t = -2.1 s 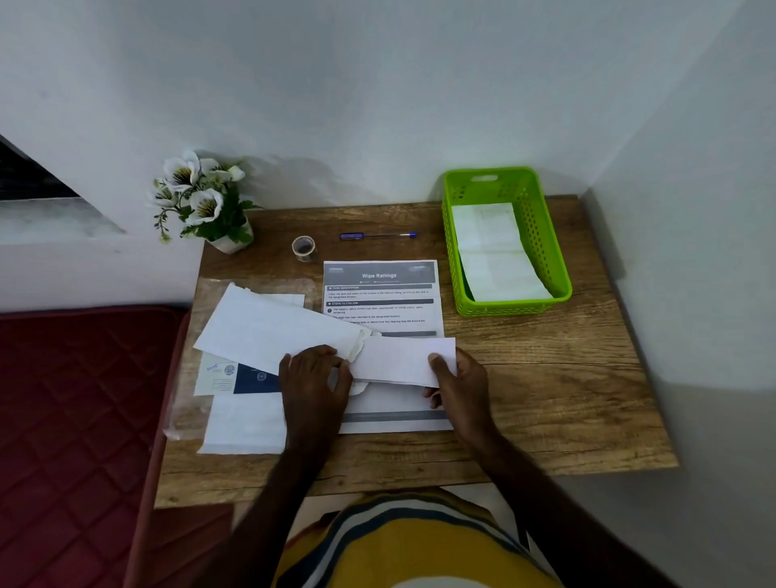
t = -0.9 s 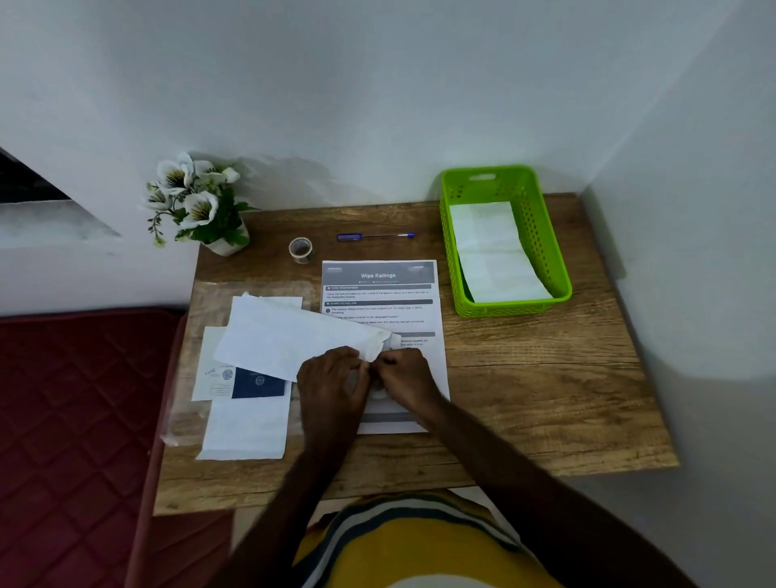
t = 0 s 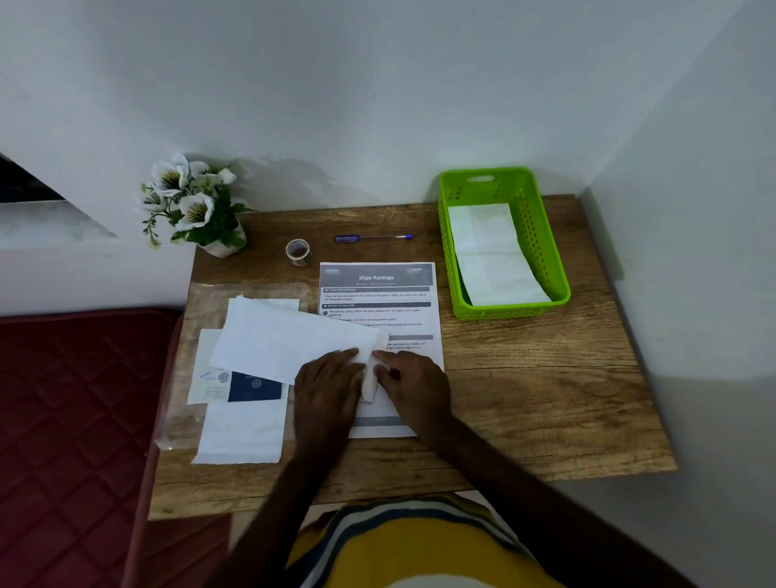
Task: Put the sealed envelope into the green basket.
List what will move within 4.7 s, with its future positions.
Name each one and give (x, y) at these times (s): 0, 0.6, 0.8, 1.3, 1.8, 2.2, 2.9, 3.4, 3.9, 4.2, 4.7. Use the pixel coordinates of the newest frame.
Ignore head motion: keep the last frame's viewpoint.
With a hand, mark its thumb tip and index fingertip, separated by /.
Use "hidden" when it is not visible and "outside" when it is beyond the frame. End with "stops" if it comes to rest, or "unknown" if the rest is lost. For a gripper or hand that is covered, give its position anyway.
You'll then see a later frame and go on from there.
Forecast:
left hand: (359, 378)/(360, 363) (364, 392)/(364, 369) (365, 393)/(365, 362) (364, 378)/(363, 359) (380, 340)/(370, 318) (376, 324)/(375, 323) (385, 309)/(386, 312) (383, 303)/(384, 305) stops
right hand: (377, 363)/(377, 345) (377, 357)/(376, 325) (376, 360)/(379, 326) (375, 358)/(383, 319) (379, 356)/(406, 315) (383, 338)/(391, 325) (379, 329)/(373, 335) (375, 348)/(369, 345) (378, 364)/(368, 354) stops

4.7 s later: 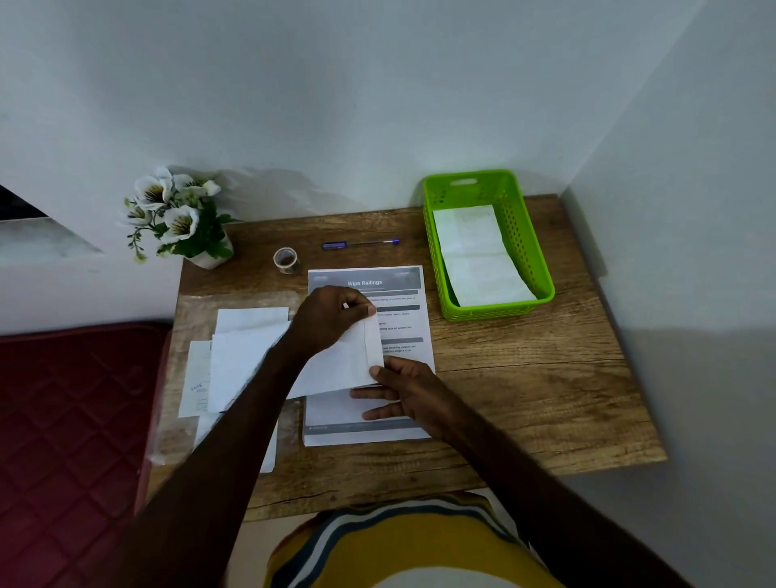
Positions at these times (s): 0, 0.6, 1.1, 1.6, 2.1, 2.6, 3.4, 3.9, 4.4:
white envelope: (296, 360) (315, 363) (367, 361) (367, 366) (374, 371) stops
small tape roll: (285, 259) (285, 259) (285, 259) (285, 259) (285, 259) (334, 269) (346, 293) stops
left hand: (371, 307)/(370, 309) (350, 266)/(352, 271) (319, 289)/(319, 294) (327, 295)/(315, 285) (297, 274)/(281, 263) (331, 286)/(329, 276) (340, 309)/(339, 294) (338, 302)/(340, 299) (341, 299)/(344, 291)
right hand: (369, 367)/(361, 359) (393, 326)/(388, 323) (393, 276)/(389, 279) (349, 318)/(353, 294) (350, 327)/(353, 295) (350, 326)/(352, 292) (361, 299)/(364, 275) (360, 299)/(362, 282) (362, 298)/(365, 287)

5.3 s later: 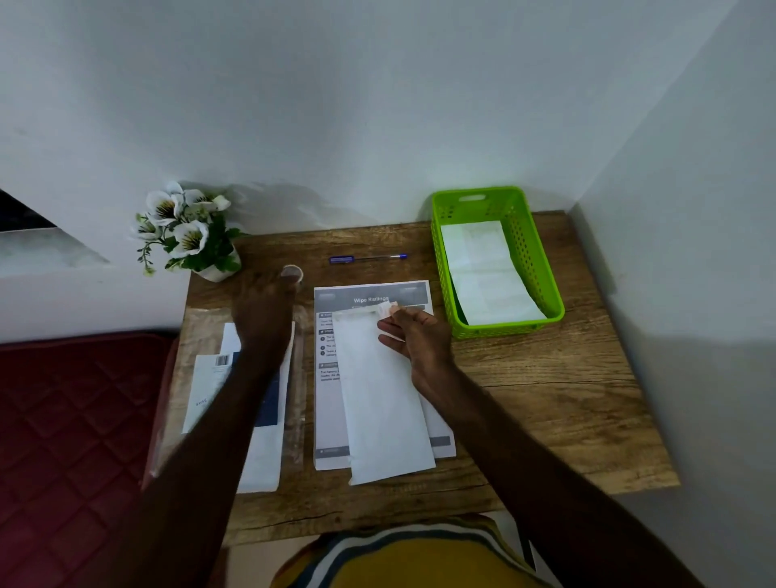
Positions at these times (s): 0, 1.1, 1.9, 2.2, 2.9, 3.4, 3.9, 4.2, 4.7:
left hand: (282, 293)/(278, 286) (381, 321)/(374, 309) (376, 303)/(381, 304) (379, 308)/(377, 310) (373, 305)/(378, 300) (383, 302)/(381, 296) (385, 304)/(383, 300) (387, 305)/(384, 303) (387, 309)/(381, 307)
right hand: (394, 311)/(392, 311) (392, 312)/(393, 312) (389, 310)/(393, 314) (393, 320)/(397, 324) (409, 318)/(407, 321) (400, 317)/(398, 322) (396, 316)/(395, 325) stops

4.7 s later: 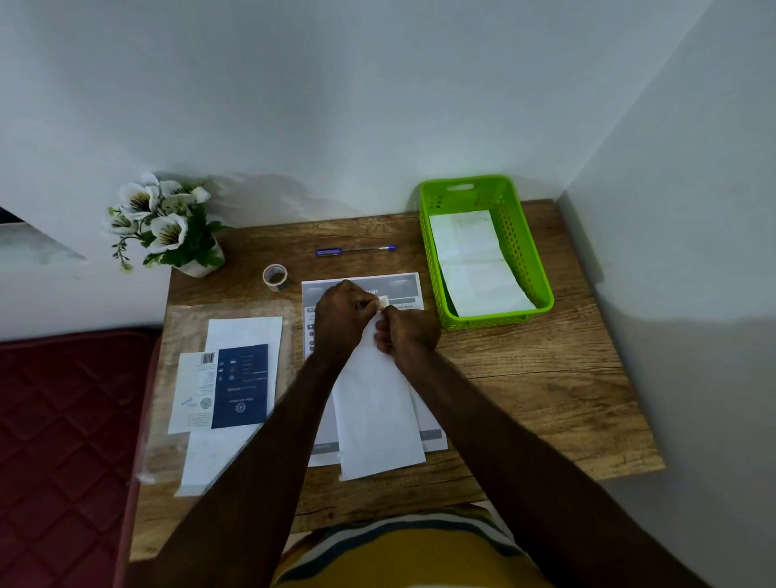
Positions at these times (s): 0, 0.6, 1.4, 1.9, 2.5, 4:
right hand: (383, 306)/(382, 320) (383, 310)/(386, 328) (375, 330)/(382, 297) (374, 335)/(378, 301) (387, 334)/(389, 307) (386, 338)/(390, 305)

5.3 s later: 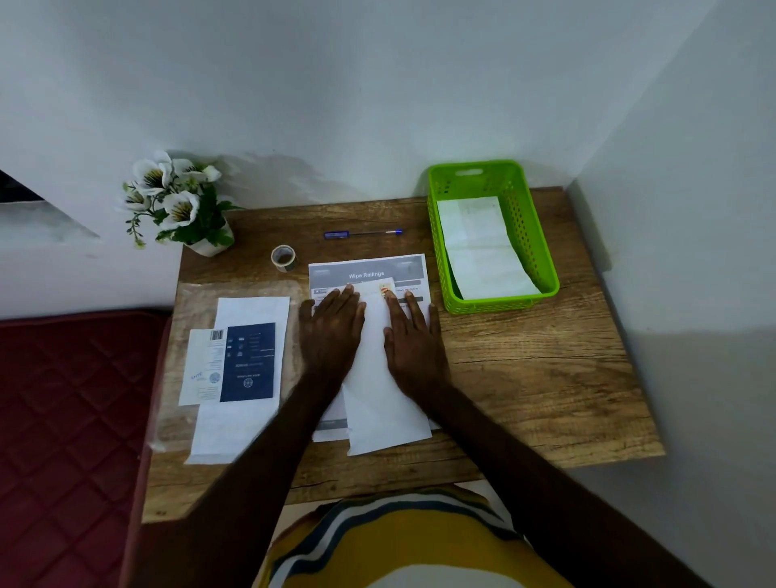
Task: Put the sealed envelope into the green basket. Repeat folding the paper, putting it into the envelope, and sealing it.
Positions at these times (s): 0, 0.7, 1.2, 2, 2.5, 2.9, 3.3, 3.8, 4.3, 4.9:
white envelope: (380, 365) (380, 365) (380, 365) (379, 362) (375, 333) (372, 348) (374, 349) (382, 336) (507, 178) (489, 248)
small piece of printed tape: (387, 289) (386, 289) (386, 289) (390, 286) (385, 251) (389, 271) (388, 274) (393, 253) hidden hidden
left hand: (358, 310)/(350, 294) (349, 289)/(331, 284) (354, 292)/(334, 283) (348, 284)/(343, 279) (336, 259)/(334, 256) (337, 270)/(338, 268) (338, 275)/(338, 274) (335, 261)/(340, 262) (318, 258)/(332, 265) (323, 264)/(333, 269)
right hand: (388, 330)/(393, 296) (387, 329)/(392, 294) (388, 328)/(392, 295) (387, 327)/(400, 286) (390, 339)/(389, 334) (387, 359)/(383, 357) (390, 360)/(384, 358) (405, 345)/(400, 339) (540, 221)/(541, 224) (446, 245)/(447, 255)

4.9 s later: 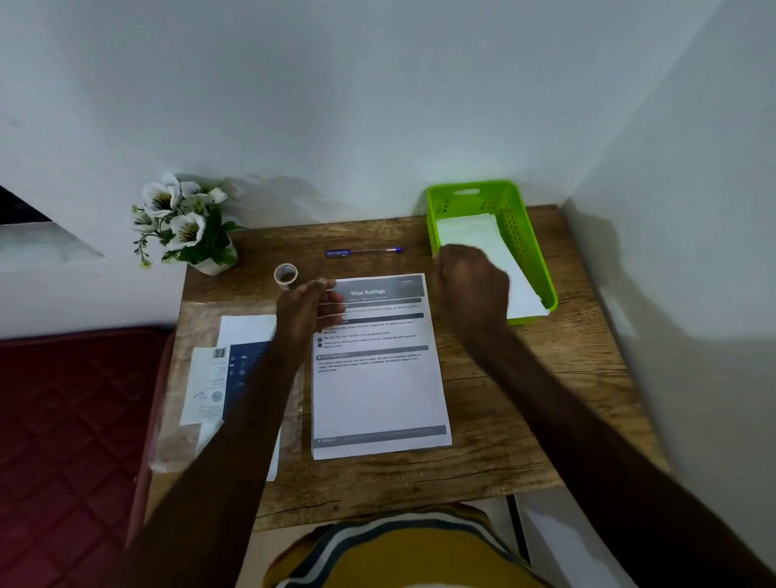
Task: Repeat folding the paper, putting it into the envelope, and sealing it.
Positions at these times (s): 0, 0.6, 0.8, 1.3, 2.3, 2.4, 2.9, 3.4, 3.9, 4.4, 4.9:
printed instruction sheet: (376, 363) (376, 363) (376, 360) (375, 360) (377, 379) (378, 379) (378, 378) (376, 379) stops
left hand: (326, 282)/(336, 287) (361, 319)/(352, 274) (365, 320)/(347, 271) (363, 325)/(347, 271) (366, 347)/(357, 314) (364, 345)/(357, 315) (363, 348)/(349, 312) (367, 347)/(347, 306) (370, 351)/(355, 313) (370, 349)/(357, 312) (364, 350)/(351, 318)
right hand: (446, 264)/(447, 273) (386, 313)/(386, 274) (382, 313)/(386, 265) (379, 315)/(384, 264) (374, 348)/(392, 305) (376, 346)/(387, 306) (395, 340)/(409, 305) (386, 342)/(389, 307) (384, 342)/(383, 308) (386, 345)/(385, 311) (387, 337)/(386, 312)

